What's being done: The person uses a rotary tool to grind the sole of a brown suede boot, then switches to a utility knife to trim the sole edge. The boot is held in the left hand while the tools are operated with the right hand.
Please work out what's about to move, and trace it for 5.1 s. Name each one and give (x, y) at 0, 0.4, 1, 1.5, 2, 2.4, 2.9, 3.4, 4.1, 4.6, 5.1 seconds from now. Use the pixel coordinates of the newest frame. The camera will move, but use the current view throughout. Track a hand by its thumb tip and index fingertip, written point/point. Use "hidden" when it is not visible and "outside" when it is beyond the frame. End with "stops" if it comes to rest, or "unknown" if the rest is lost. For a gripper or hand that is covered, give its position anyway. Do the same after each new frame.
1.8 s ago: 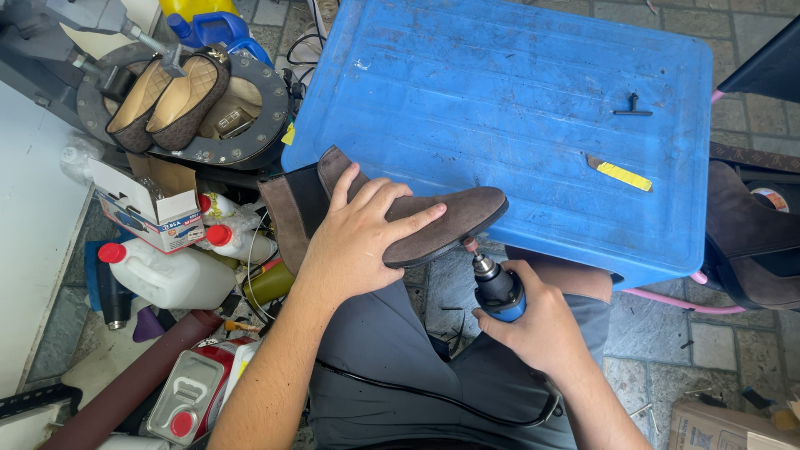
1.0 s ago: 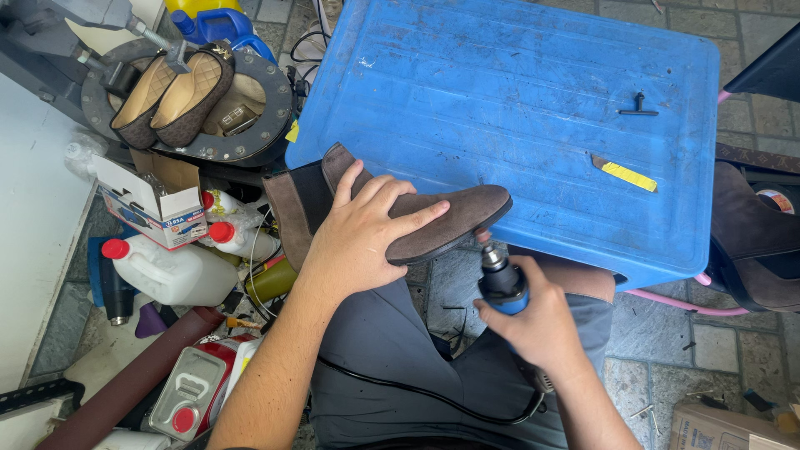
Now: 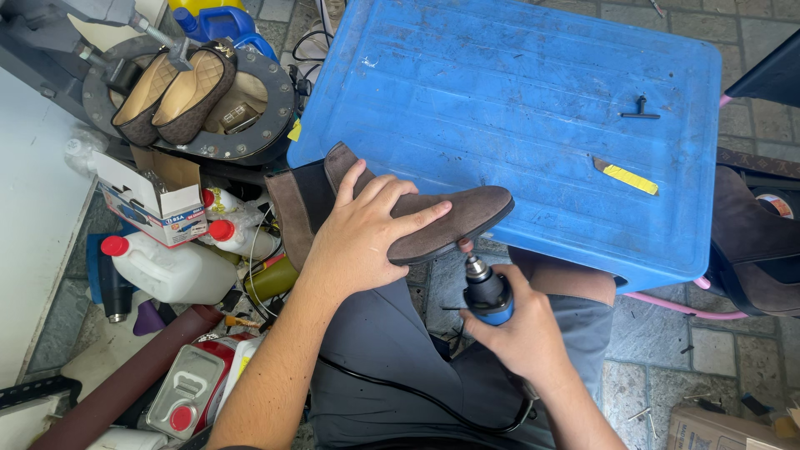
brown suede ankle boot: (381, 225) (380, 226) (379, 218) (386, 213) (404, 305) (407, 333) (423, 335) (422, 333) (393, 337) (390, 317) (395, 259)
blue and black rotary tool: (490, 304) (499, 300) (533, 307) (547, 315) (508, 322) (504, 315) (503, 314) (503, 316) (499, 324) (507, 318) (536, 286)
left hand: (404, 262)/(452, 208) (401, 262)/(452, 208) (400, 256)/(456, 209) (414, 254)/(466, 199) (452, 332)/(435, 238) (433, 292)/(406, 222) (448, 298)/(445, 210) (457, 284)/(441, 221) (447, 266)/(441, 255) (432, 228)/(418, 222) (501, 185)/(472, 190)
right hand: (464, 315)/(486, 273) (469, 310)/(496, 271) (499, 312)/(524, 268) (520, 315)/(532, 272) (520, 317)/(505, 269) (511, 315)/(493, 270) (515, 316)/(497, 271) (512, 319)/(495, 274) (497, 333)/(481, 284) (494, 330)/(484, 281) (506, 305)/(528, 255)

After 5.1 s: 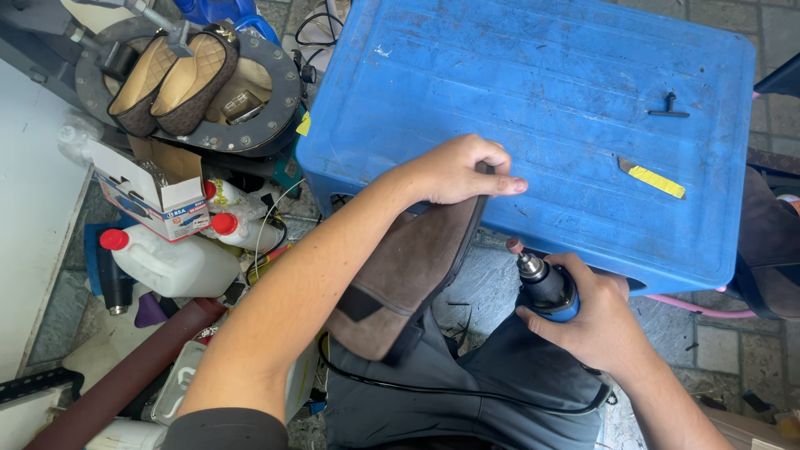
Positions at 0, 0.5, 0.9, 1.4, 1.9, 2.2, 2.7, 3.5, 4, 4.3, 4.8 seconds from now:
blue and black rotary tool: (554, 297) (533, 287) (533, 278) (521, 287) (528, 275) (525, 278) (524, 283) (516, 291) (517, 293) (512, 299) (510, 302)
right hand: (522, 316)/(546, 264) (506, 305)/(526, 257) (504, 296)/(524, 244) (502, 304)/(509, 251) (505, 298)/(517, 244) (506, 299)/(512, 244) (504, 303)/(513, 251) (500, 308)/(505, 258) (500, 310)/(507, 261) (495, 317)/(502, 265) (493, 319)/(500, 268)

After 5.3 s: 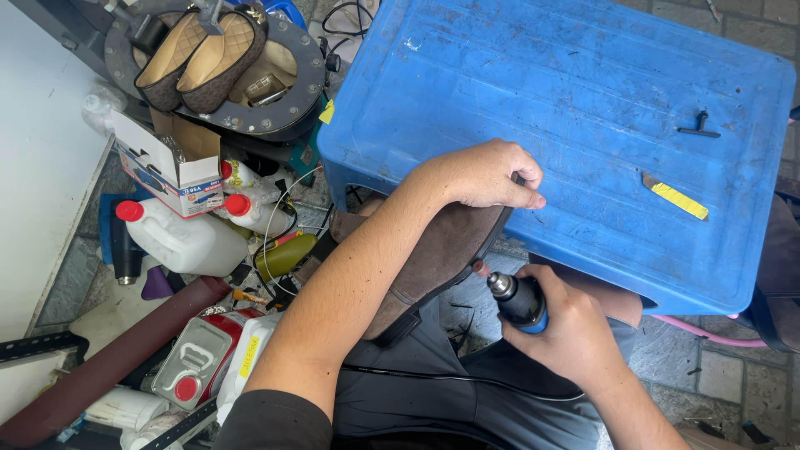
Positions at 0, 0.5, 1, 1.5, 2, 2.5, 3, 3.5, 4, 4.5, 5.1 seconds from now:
brown suede ankle boot: (429, 260) (428, 259) (428, 259) (430, 258) (427, 259) (426, 259) (429, 257) (429, 258) (415, 264) (410, 263) (418, 274)
blue and black rotary tool: (525, 309) (515, 319) (537, 306) (538, 302) (538, 299) (523, 313) (519, 312) (517, 316) (583, 331) (598, 309) (560, 269)
left hand: (542, 208)/(517, 202) (543, 206)/(516, 202) (544, 205)/(516, 201) (545, 205)/(516, 204) (545, 207)/(517, 202) (545, 205)/(516, 202) (544, 205)/(514, 201) (544, 205)/(515, 202) (539, 187)/(523, 183) (504, 263)/(511, 231) (520, 342)/(500, 285)
right hand: (502, 321)/(520, 276) (495, 332)/(510, 281) (514, 323)/(530, 272) (518, 318)/(531, 266) (516, 315)/(531, 268) (503, 329)/(515, 276) (500, 328)/(514, 280) (496, 331)/(512, 281) (553, 338)/(557, 293) (634, 277)/(610, 242) (600, 233)/(574, 206)

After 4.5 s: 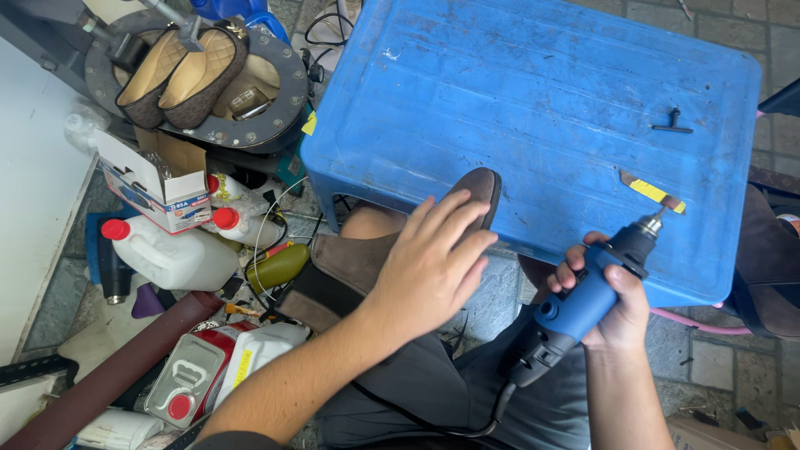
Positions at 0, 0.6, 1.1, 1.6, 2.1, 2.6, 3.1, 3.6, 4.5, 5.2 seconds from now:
brown suede ankle boot: (394, 269) (403, 280) (398, 279) (373, 263) (378, 243) (376, 250) (397, 273) (402, 299) (429, 315) (442, 312)
blue and black rotary tool: (580, 306) (541, 269) (531, 265) (584, 177) (572, 175) (557, 186) stops
left hand: (487, 265)/(491, 234) (505, 343)/(484, 287) (490, 319)/(501, 249) (430, 277)/(403, 175) (455, 275)/(405, 164) (455, 274)/(400, 165) (421, 281)/(393, 208) (392, 228)/(384, 189) (421, 233)/(448, 212) (431, 237)/(423, 187)
right hand: (615, 274)/(591, 240) (579, 232)/(554, 206) (551, 231)/(543, 206) (546, 168)/(619, 127) (537, 170)/(607, 118) (529, 201)/(589, 135) (435, 256)/(429, 224) (447, 297)/(448, 256) (494, 323)/(496, 290) (487, 338)/(506, 289)

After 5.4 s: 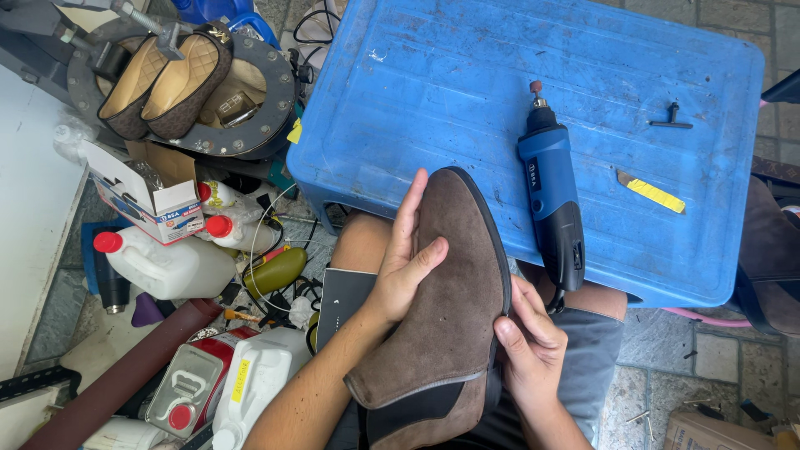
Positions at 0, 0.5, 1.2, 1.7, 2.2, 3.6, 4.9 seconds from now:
brown suede ankle boot: (446, 315) (401, 338) (413, 362) (424, 378) (427, 382) (432, 385) (439, 383)
yellow-handled utility knife: (651, 191) (651, 191) (664, 197) (510, 380) (509, 385) (515, 392) (519, 367)
left hand: (445, 241)/(421, 173) (442, 269)/(421, 206) (432, 277)/(427, 225) (455, 296)/(442, 242) (460, 303)/(443, 247) (470, 313)/(450, 249) (485, 300)/(477, 261)
right hand: (500, 323)/(509, 283) (469, 354)/(470, 323) (655, 194)/(668, 194) (498, 380)/(499, 358) (493, 384)/(495, 364) (501, 393)/(503, 372) (503, 368)/(509, 347)

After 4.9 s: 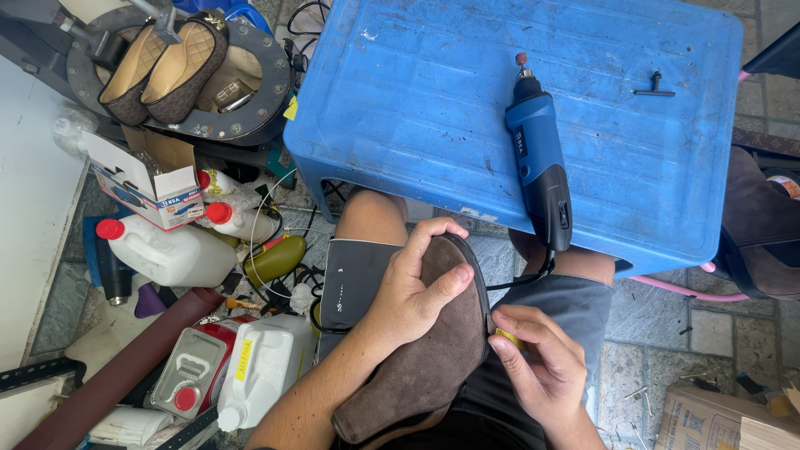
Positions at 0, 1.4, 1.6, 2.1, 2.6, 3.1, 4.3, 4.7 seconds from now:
left hand: (471, 269)/(463, 234) (468, 275)/(463, 240) (467, 275)/(463, 240) (480, 283)/(474, 247) (470, 272)/(468, 241) (468, 273)/(466, 243) (479, 281)/(476, 249) (471, 277)/(470, 246)

